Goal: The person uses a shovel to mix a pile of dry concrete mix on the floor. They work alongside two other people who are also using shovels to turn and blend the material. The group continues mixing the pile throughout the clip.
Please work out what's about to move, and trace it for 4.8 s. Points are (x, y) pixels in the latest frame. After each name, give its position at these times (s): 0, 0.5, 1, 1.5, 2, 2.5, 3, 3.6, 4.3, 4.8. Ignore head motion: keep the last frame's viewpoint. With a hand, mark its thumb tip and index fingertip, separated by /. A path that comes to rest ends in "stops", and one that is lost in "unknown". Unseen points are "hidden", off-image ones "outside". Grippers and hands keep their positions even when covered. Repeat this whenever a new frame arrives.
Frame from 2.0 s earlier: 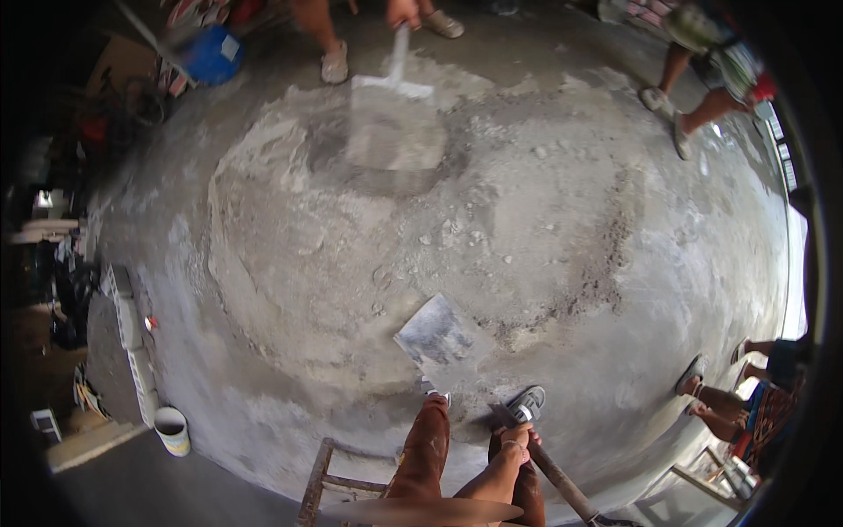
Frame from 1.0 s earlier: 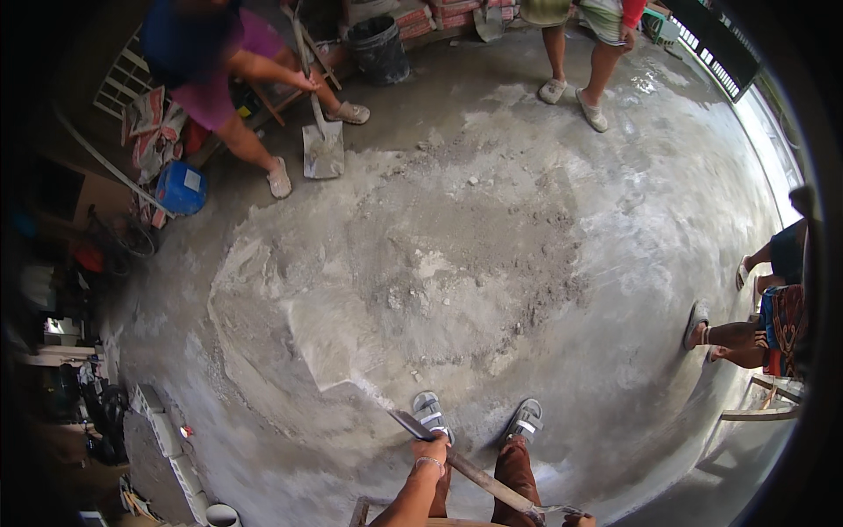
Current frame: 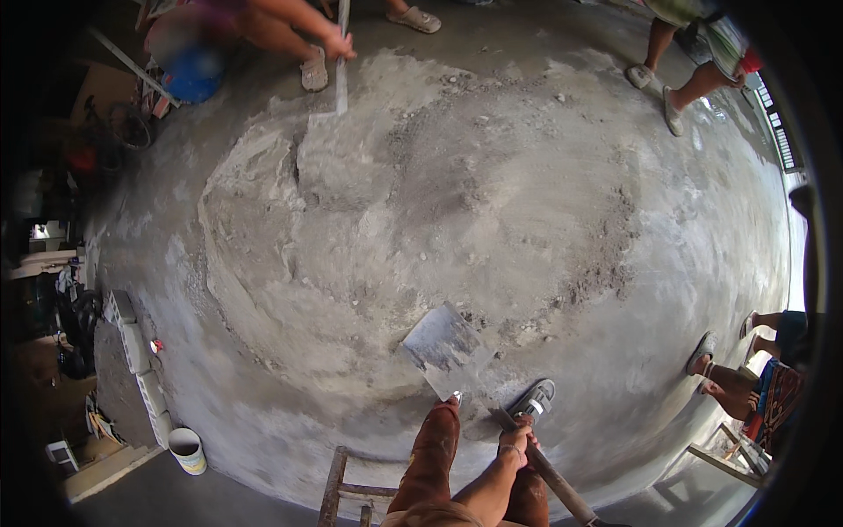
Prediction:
metal shovel with D-handle: (503, 416) (406, 320) (441, 379) (421, 417) (576, 435) (401, 362) (381, 383) (450, 370) (484, 418) (351, 329)
left hand: (532, 428)/(531, 432) (417, 325)/(417, 329) (480, 399)/(459, 398) (463, 420)/(455, 423) (609, 445)/(607, 449) (429, 356)/(431, 360) (406, 383)/(406, 386) (504, 424)/(466, 415) (514, 419)/(512, 425) (375, 332)/(374, 335)
right hand: outside (534, 453)/(532, 452) (563, 512)/(561, 518) (595, 500)/(596, 495) outside (583, 442)/(587, 442) (538, 466)/(541, 464) (552, 520)/(546, 517) outside (484, 445)/(482, 438)

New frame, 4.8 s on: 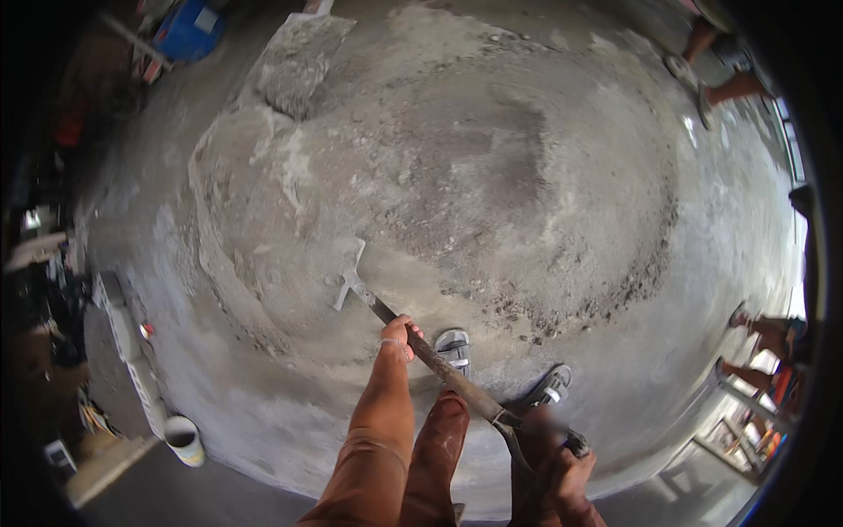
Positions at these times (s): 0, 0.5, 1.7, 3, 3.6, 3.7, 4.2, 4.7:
metal shovel with D-handle: (387, 316) (458, 403) (445, 345) (455, 412) (478, 392) (408, 310) (413, 326) (459, 364)
left hand: (407, 316)/(407, 320) (481, 406)/(480, 409) (464, 351)/(463, 356) (502, 430)/(477, 421) (501, 388)/(504, 402) (425, 314)/(428, 327) (423, 337)/(422, 341) (504, 407)/(466, 399)
right hand: (558, 453)/(555, 446) (602, 514)/(600, 518) (587, 519)/(586, 518) (581, 520)/(580, 522) outside (553, 504)/(538, 502) (552, 497)/(548, 499) outside

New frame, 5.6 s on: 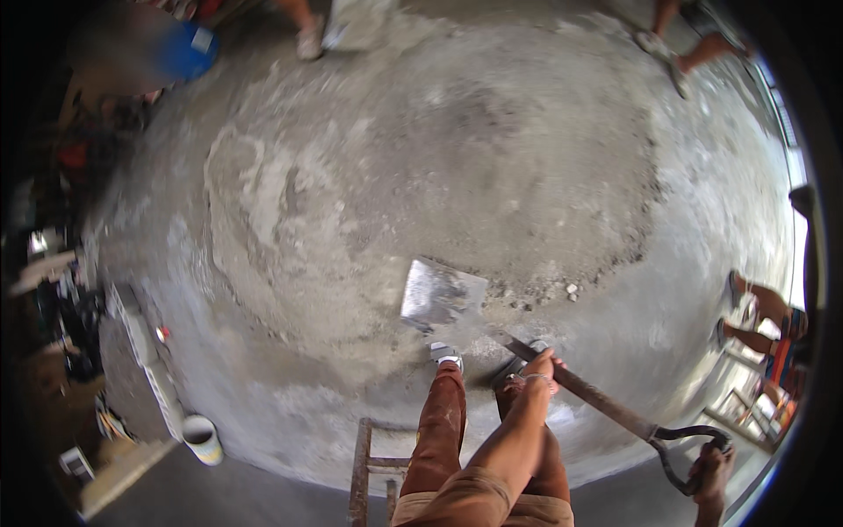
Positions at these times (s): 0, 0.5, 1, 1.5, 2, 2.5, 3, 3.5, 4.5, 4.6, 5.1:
metal shovel with D-handle: (523, 352) (346, 312) (413, 363) (453, 316) (434, 375) (480, 369) (340, 349) (378, 366) (439, 360) (475, 370) (278, 253)
left hand: (550, 348)/(550, 354) (362, 313)/(362, 316) (439, 366)/(439, 370) (496, 356)/(456, 350) (463, 364)/(457, 369) (514, 355)/(520, 361) (364, 350)/(366, 352) (414, 367)/(409, 372) (472, 359)/(471, 364) (512, 374)/(511, 378) (313, 256)/(312, 256)
right hand: (714, 448)/(718, 443) (493, 379)/(492, 370) (592, 462)/(590, 466) (561, 481)/(556, 485) (614, 475)/(617, 474) (692, 462)/(690, 452) (488, 429)/(492, 428) (588, 446)/(586, 451) (621, 485)/(620, 487) (647, 496)/(647, 497) (443, 388)/(446, 382)

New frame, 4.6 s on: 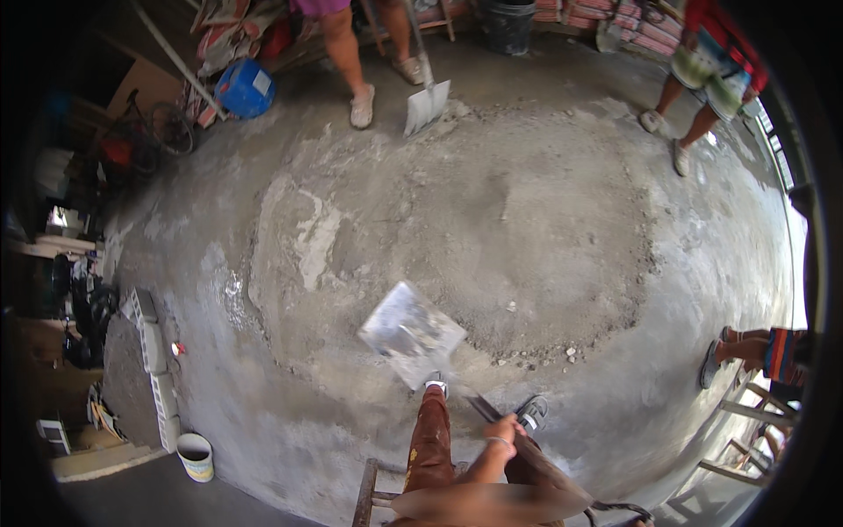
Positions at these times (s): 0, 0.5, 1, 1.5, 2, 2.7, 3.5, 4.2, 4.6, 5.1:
metal shovel with D-handle: (485, 410) (329, 297) (359, 326) (419, 372) (450, 336) (494, 401) (401, 375) (425, 366) (440, 397) (401, 367)
left hand: (515, 416)/(514, 419) (355, 305)/(355, 305) (379, 340)/(379, 343) (445, 389)/(440, 391) (494, 384)/(465, 370) (521, 407)/(519, 412) (419, 386)/(418, 389) (473, 405)/(449, 392) (462, 402)/(460, 407) (428, 370)/(425, 374)
right hand: (635, 518)/(635, 519) (464, 409)/(466, 405) (489, 449)/(486, 441) (543, 525)/(538, 526) (519, 519)/(516, 519) (637, 521)/(639, 520) (518, 508)/(518, 508) outside (572, 526)/(573, 523) (561, 455)/(555, 463)

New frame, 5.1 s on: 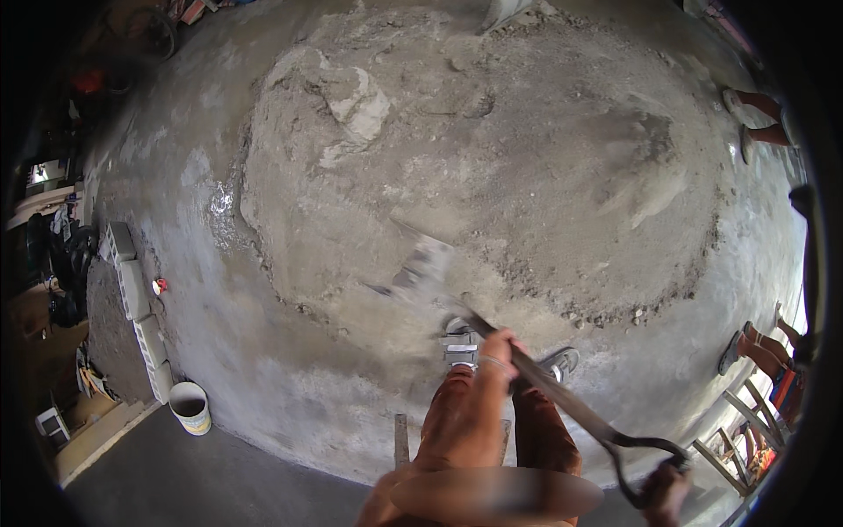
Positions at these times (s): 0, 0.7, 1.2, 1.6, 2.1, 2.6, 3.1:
metal shovel with D-handle: (482, 328) (459, 370) (572, 345) (528, 364) (538, 362) (375, 231) (445, 339)
left hand: (510, 329)/(507, 335) (484, 383)/(479, 382) (605, 419)/(586, 408) (555, 373)/(548, 379) (564, 364)/(563, 371) (393, 243)/(393, 247) (463, 352)/(461, 355)
right hand: (668, 457)/(661, 466) (588, 499)/(584, 502) (560, 521)/(558, 524) (611, 506)/(609, 507) (676, 508)/(670, 510) (522, 413)/(523, 411) (562, 517)/(556, 518)

